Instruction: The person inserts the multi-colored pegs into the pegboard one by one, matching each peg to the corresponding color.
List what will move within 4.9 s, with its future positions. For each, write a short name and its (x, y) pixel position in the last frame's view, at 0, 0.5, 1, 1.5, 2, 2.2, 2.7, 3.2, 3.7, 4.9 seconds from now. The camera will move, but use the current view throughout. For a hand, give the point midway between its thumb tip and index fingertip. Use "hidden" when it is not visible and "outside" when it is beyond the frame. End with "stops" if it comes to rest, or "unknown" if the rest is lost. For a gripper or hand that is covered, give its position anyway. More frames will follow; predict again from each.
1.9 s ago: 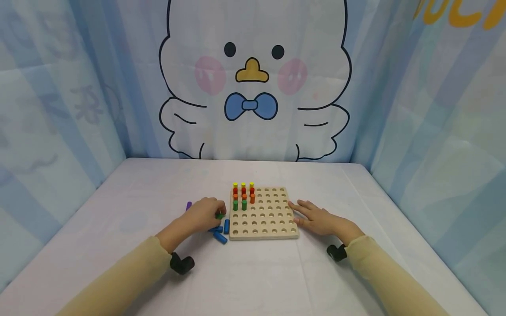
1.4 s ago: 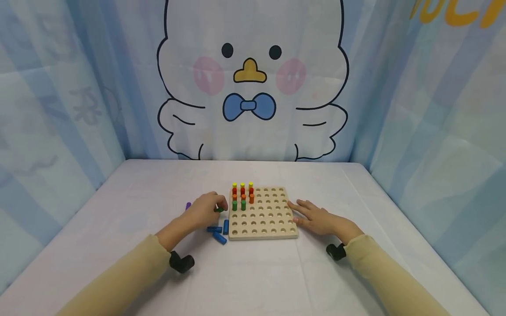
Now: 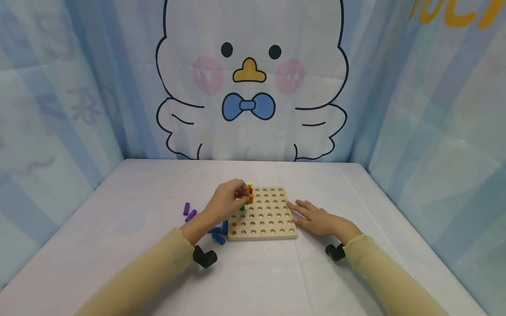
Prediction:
blue peg: (218, 239) (218, 239) (218, 239) (218, 239) (218, 239) (218, 239) (218, 239) (222, 239) (221, 242) (230, 212)
left hand: (250, 196) (254, 199) (253, 202) (254, 203) (249, 205) (246, 206) (239, 228) (228, 241) (225, 245) (236, 214)

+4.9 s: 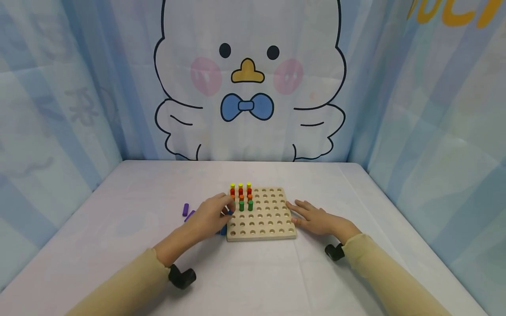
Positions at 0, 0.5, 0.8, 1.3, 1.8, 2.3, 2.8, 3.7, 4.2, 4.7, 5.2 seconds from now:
blue peg: (215, 232) (215, 232) (215, 232) (215, 232) (215, 232) (215, 232) (216, 239) (234, 222) (241, 214) stops
left hand: (235, 214) (238, 210) (238, 210) (236, 211) (229, 217) (221, 233) (222, 241) (239, 218) (244, 212) (244, 208) (243, 213)

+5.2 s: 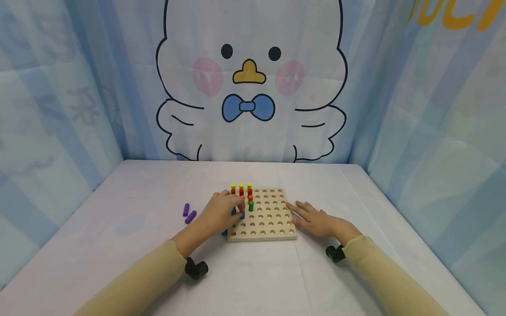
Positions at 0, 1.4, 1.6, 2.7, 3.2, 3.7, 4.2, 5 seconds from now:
blue peg: (225, 232) (222, 231) (220, 231) (236, 222) (247, 214) (252, 215) stops
left hand: (244, 214) (225, 234) (224, 233) (243, 216) (251, 207) stops

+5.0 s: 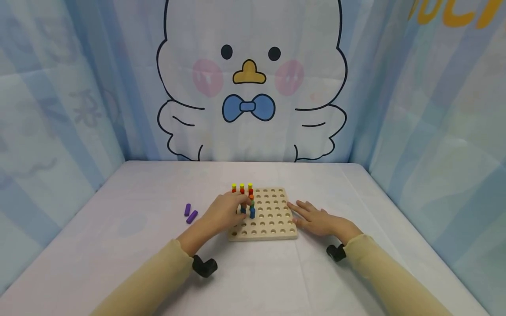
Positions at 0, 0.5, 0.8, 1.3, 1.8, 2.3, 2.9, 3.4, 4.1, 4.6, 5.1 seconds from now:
purple peg: (205, 216) (205, 216) (205, 216) (207, 222) (222, 220) (234, 223) stops
left hand: (251, 210) (224, 204) (208, 215) (212, 225) (229, 223) (239, 219) (239, 219) (239, 218) (238, 217) (239, 221) (228, 223)

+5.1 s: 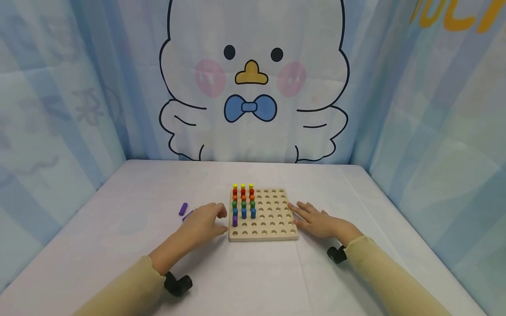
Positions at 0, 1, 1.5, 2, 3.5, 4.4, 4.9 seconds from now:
purple peg: (187, 215) (193, 215) (208, 215) (236, 216) (243, 221) stops
left hand: (228, 223) (195, 217) (215, 218) (241, 218) (247, 216) (244, 220) (208, 202)

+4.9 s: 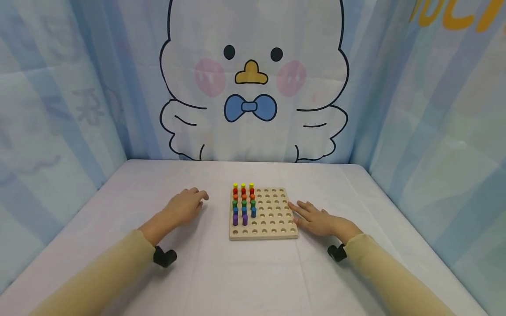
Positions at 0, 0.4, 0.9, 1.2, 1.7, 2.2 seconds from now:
left hand: (208, 202) (188, 202) (195, 205) (208, 209) (233, 202) (249, 208)

